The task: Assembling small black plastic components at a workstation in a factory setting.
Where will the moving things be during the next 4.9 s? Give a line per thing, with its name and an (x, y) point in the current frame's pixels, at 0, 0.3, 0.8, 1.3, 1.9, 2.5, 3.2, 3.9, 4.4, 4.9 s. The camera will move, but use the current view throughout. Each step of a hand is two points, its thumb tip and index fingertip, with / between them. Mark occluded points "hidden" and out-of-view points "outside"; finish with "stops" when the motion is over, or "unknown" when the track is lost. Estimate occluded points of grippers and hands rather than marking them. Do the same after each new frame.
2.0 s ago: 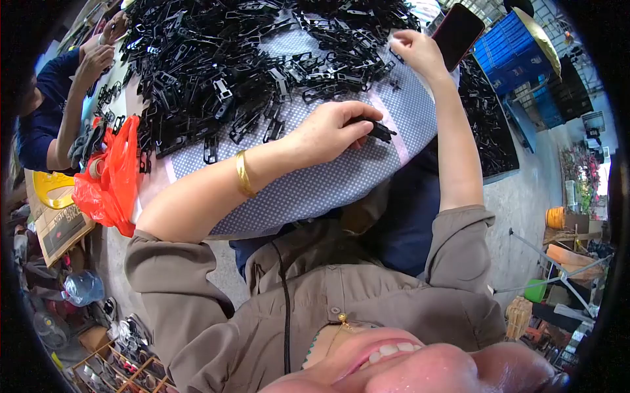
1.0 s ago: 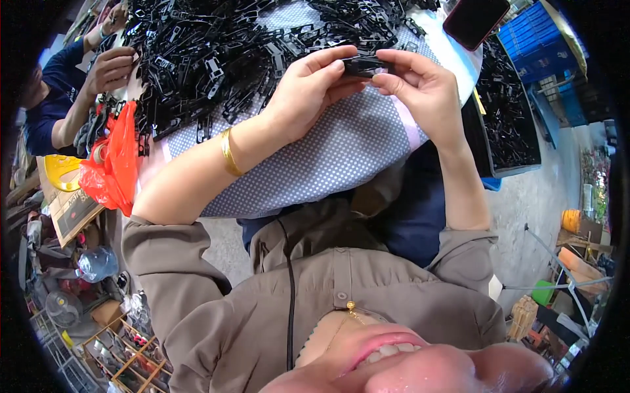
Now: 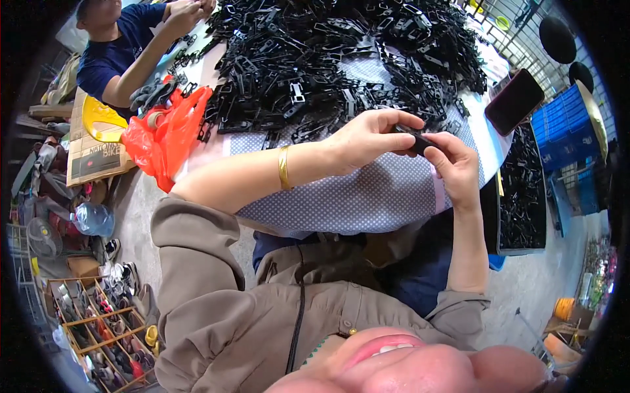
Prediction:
black plastic clip body: (416, 142) (426, 168) hidden hidden hidden hidden hidden hidden hidden hidden
black plastic clip body: hidden hidden hidden hidden hidden (405, 158) (394, 144) (411, 153) (410, 156) (402, 138)
left hand: (415, 141)/(421, 126) (413, 179)/(435, 136) (377, 117)/(387, 88) (363, 32)/(361, 26) (355, 40)/(348, 33) (404, 147)/(408, 150) (391, 131)/(400, 135) (403, 144)/(413, 135) (404, 148)/(414, 141) (389, 131)/(404, 130)
right hand: (424, 151)/(423, 138) (441, 174)/(441, 160) (418, 166)/(425, 148) (442, 135)/(450, 123) (441, 147)/(442, 126) (445, 138)/(448, 127) (416, 157)/(413, 147) (476, 88)/(479, 85) (459, 88)/(465, 88) (428, 144)/(423, 116)

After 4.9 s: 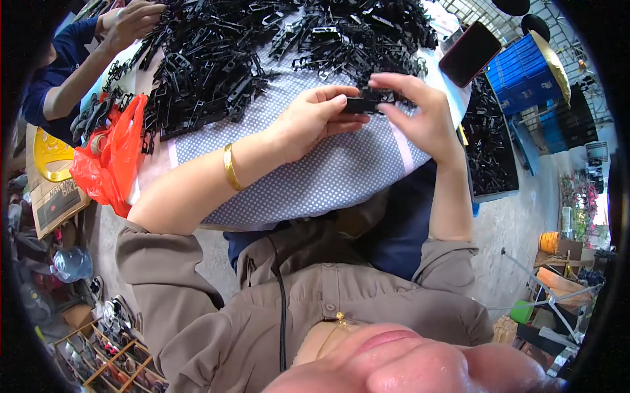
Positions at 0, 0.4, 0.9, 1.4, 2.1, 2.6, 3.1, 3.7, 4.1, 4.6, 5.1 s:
black slotted plastic lever: (379, 95) (364, 115) (362, 102) hidden hidden hidden hidden hidden hidden hidden hidden
black plastic clip body: hidden hidden hidden hidden (297, 25) (359, 88) (350, 104) (374, 121) (380, 116) (364, 103) (363, 106)
small black plastic insert: hidden hidden hidden hidden (429, 82) (376, 92) hidden hidden hidden hidden hidden
left hand: (343, 100)/(359, 96) (346, 101)/(357, 97) (359, 111)/(361, 85) (376, 199)/(393, 187) (297, 31)/(292, 21) (348, 73)/(354, 73) (345, 82)/(358, 88) (371, 117)/(376, 102) (372, 107)/(381, 103) (351, 92)/(370, 92) (364, 104)/(363, 92)
right hand: (387, 106)/(379, 78) (377, 121)/(366, 99) (376, 123)/(367, 97) (426, 63)/(426, 49) (430, 87)/(433, 77) (378, 106)/(378, 86) (370, 115)/(367, 97) (400, 26)/(399, 26) (382, 26)/(388, 21) (381, 112)/(379, 92) (380, 118)/(379, 98)

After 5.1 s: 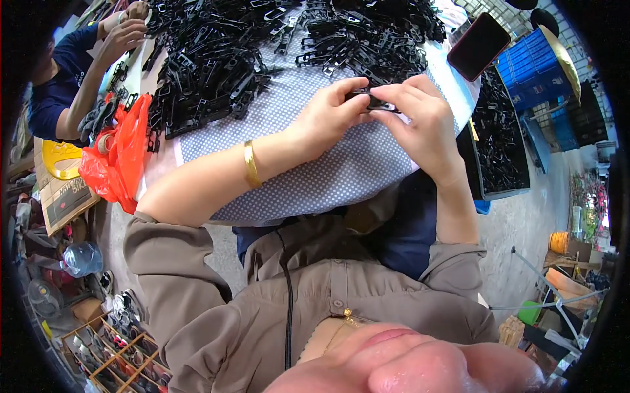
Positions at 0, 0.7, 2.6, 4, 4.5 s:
black slotted plastic lever: (380, 104) (368, 93) hidden hidden hidden
black plastic clip body: hidden hidden (357, 82) (369, 89) (365, 87)
left hand: (368, 98)/(368, 85) (369, 103)/(368, 73) (365, 91)/(368, 71) (357, 87)/(370, 76) (368, 94)/(369, 72)
right hand: (384, 113)/(382, 92) (380, 114)/(372, 92) (385, 97)/(379, 87) (380, 80)/(384, 79) (373, 88)/(384, 88)

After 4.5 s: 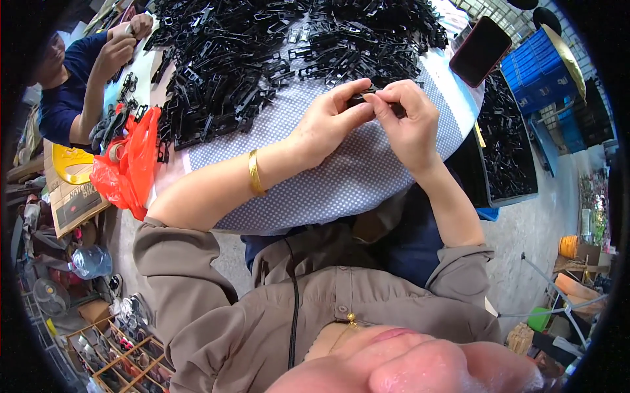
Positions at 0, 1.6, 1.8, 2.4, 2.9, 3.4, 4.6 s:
black plastic clip body: hidden (313, 33) (332, 71) (368, 106) (370, 100) (374, 119) (367, 100)
left hand: (369, 105)/(370, 83) (302, 24)/(304, 17) (322, 45)/(337, 59) (355, 100)/(368, 93) (359, 97)/(373, 86) (363, 104)/(377, 100) (353, 95)/(367, 85)
right hand: (373, 99)/(384, 98) (417, 101)/(413, 89) (414, 95)/(411, 84) (380, 110)/(380, 97) (387, 99)/(385, 90) (433, 34)/(432, 30) (383, 94)/(394, 91)

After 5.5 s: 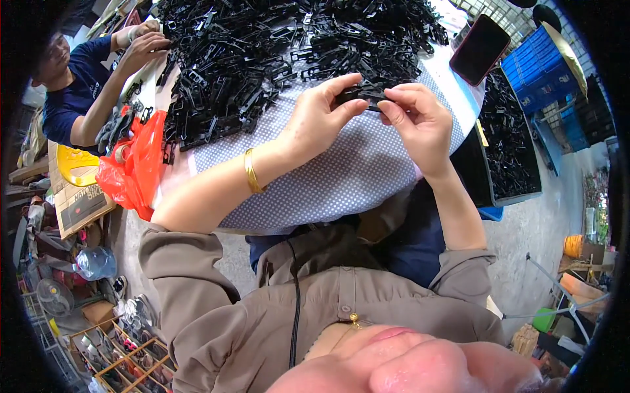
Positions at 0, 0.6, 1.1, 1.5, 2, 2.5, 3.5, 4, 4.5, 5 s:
black plastic clip body: (362, 94) (367, 97) (393, 170) hidden hidden hidden hidden hidden hidden hidden
black plastic clip body: hidden hidden hidden hidden (308, 12) (364, 103) (365, 101) (366, 99) (381, 119) (372, 104)
left hand: (361, 106)/(357, 78) (365, 108)/(364, 80) (383, 178)/(397, 155) (316, 23)/(305, 17) (311, 25)/(307, 12) (362, 106)/(375, 90) (354, 95)/(364, 93) (356, 92)/(368, 87) (367, 109)/(379, 105) (359, 102)/(370, 94)
right hand: (387, 106)/(387, 93) (379, 111)/(384, 95) (421, 80)/(414, 77) (414, 77)/(414, 66) (413, 78)/(418, 71) (393, 105)/(393, 89) (388, 108)/(386, 99) (378, 117)/(372, 101) (427, 42)/(422, 24) (384, 100)/(383, 91)

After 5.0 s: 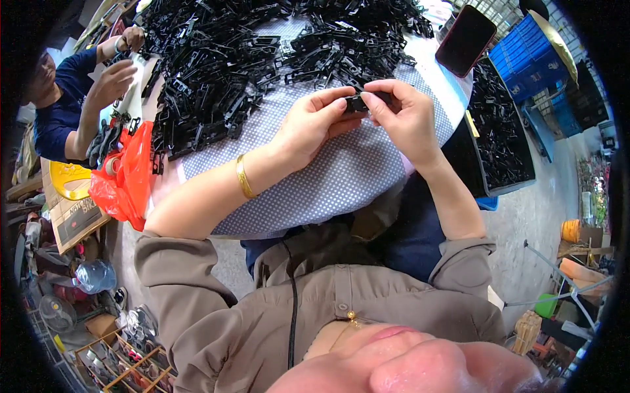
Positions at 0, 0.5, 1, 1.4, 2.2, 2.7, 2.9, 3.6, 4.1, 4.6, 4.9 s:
black plastic clip body: hidden hidden hidden hidden hidden hidden hidden (358, 107) (359, 112) (368, 116) (371, 120)
left hand: (343, 101)/(354, 92) (352, 105)/(353, 88) (358, 117)/(364, 88) (372, 213)/(391, 198) (284, 11)/(278, 1) (296, 43)/(298, 36) (292, 35)/(292, 30) (348, 82)/(365, 98) (351, 106)/(360, 99) (359, 109)/(368, 99) (364, 117)/(374, 106)
right hand: (368, 97)/(367, 88) (363, 100)/(363, 94) (378, 126)/(371, 111) (402, 99)/(398, 78) (387, 91)/(388, 73) (395, 91)/(396, 73) (403, 91)/(405, 74) (386, 121)/(389, 114) (383, 126)/(377, 117) (397, 50)/(396, 40) (413, 26)/(416, 27)

